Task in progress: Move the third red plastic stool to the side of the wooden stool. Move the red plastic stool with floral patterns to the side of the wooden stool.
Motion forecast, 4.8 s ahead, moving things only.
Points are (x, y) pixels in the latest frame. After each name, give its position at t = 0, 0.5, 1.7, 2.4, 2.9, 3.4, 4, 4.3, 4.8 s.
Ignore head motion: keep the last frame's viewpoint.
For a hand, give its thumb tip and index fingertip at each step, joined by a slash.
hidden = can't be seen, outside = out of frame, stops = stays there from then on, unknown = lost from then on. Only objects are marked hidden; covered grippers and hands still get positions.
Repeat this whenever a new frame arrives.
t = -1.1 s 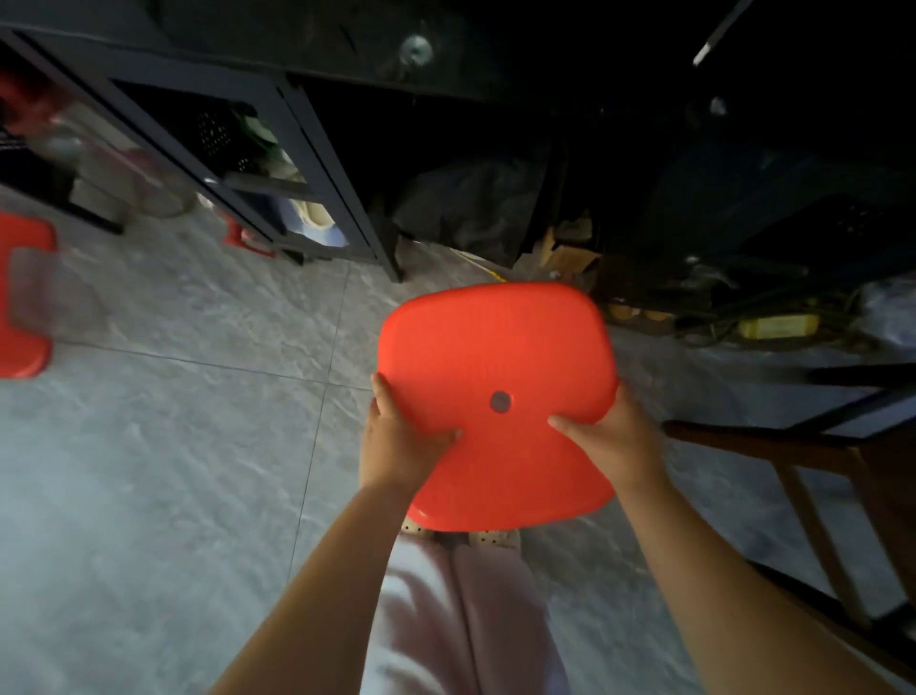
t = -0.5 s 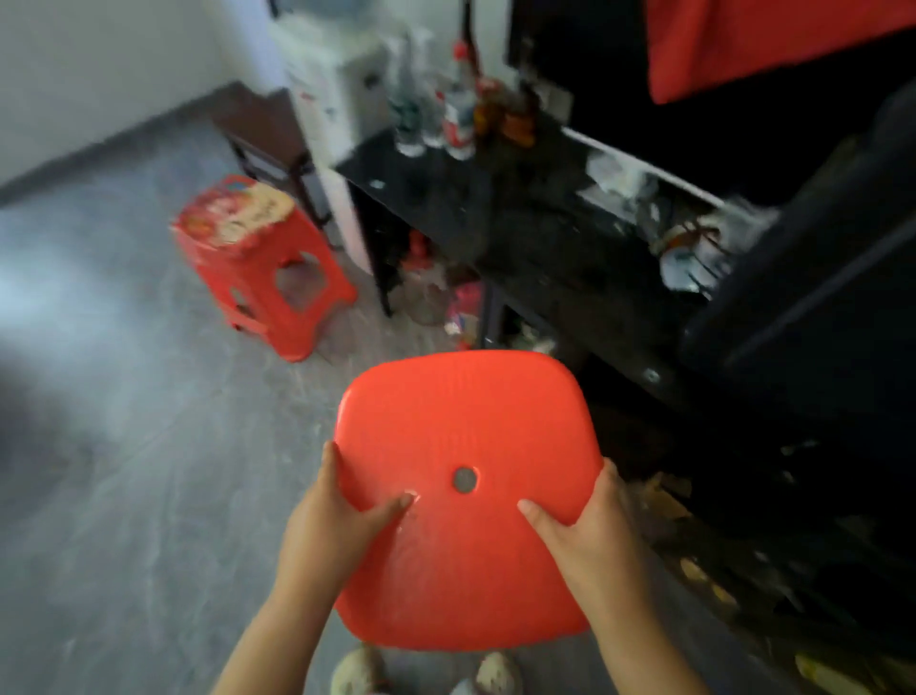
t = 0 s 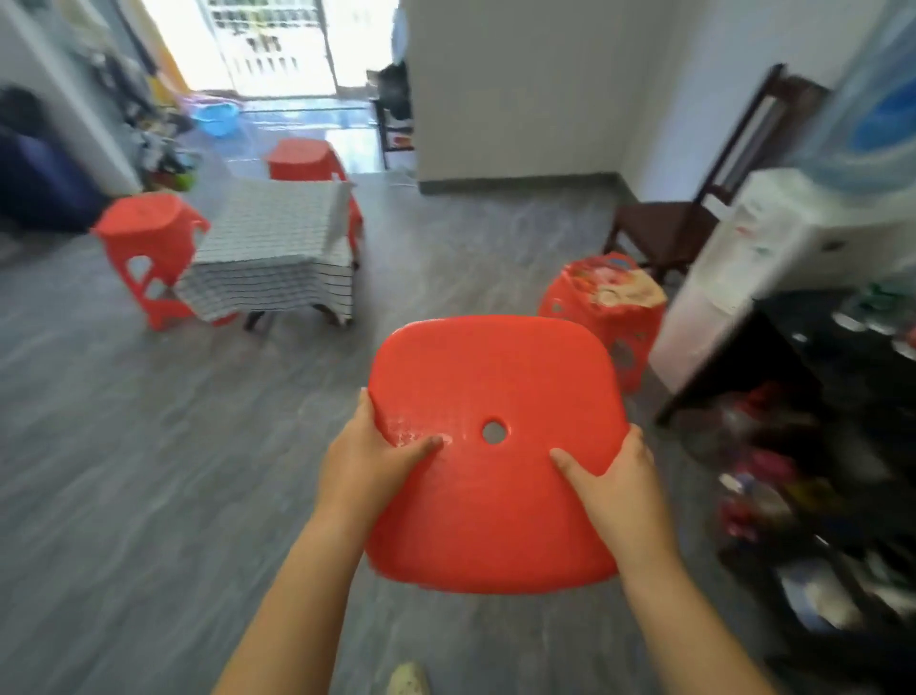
plain red plastic stool: (495, 447) (209, 376) (235, 301) (257, 326) (268, 293) stops
left hand: (446, 436)/(377, 384) (107, 348)/(8, 332) (197, 283)/(168, 276) (224, 318)/(202, 302) (251, 279)/(235, 267) (398, 228)/(391, 216) (583, 240)/(583, 223) (606, 260)/(599, 244) (603, 279)/(594, 257)
right hand: (550, 454)/(618, 431) (225, 338)/(276, 316) (246, 275)/(268, 279) (268, 312)/(290, 310) (290, 279)/(304, 273) (430, 233)/(445, 233) (604, 266)/(631, 270) (620, 288)/(653, 300) (618, 297)/(636, 304)

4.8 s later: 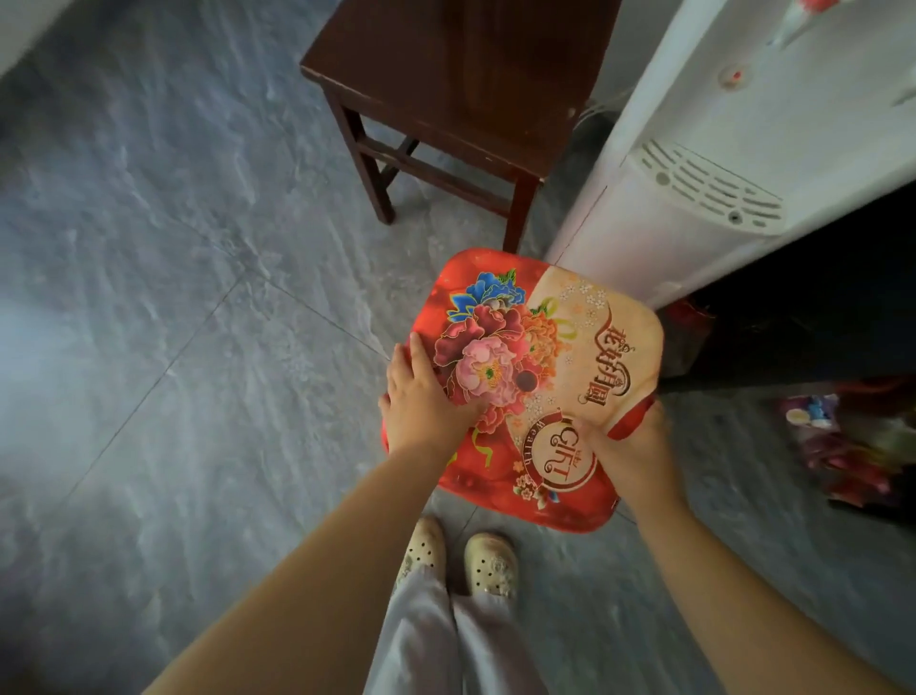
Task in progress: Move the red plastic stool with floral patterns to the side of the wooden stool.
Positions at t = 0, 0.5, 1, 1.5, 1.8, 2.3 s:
red floral-patterned plastic stool: (524, 387) (370, 413) (175, 504) (72, 543) (63, 521) (58, 534)
left hand: (487, 390)/(406, 330) (238, 465)/(131, 474) outside outside outside outside
right hand: (569, 423)/(609, 394) (328, 433)/(383, 376) outside outside outside outside

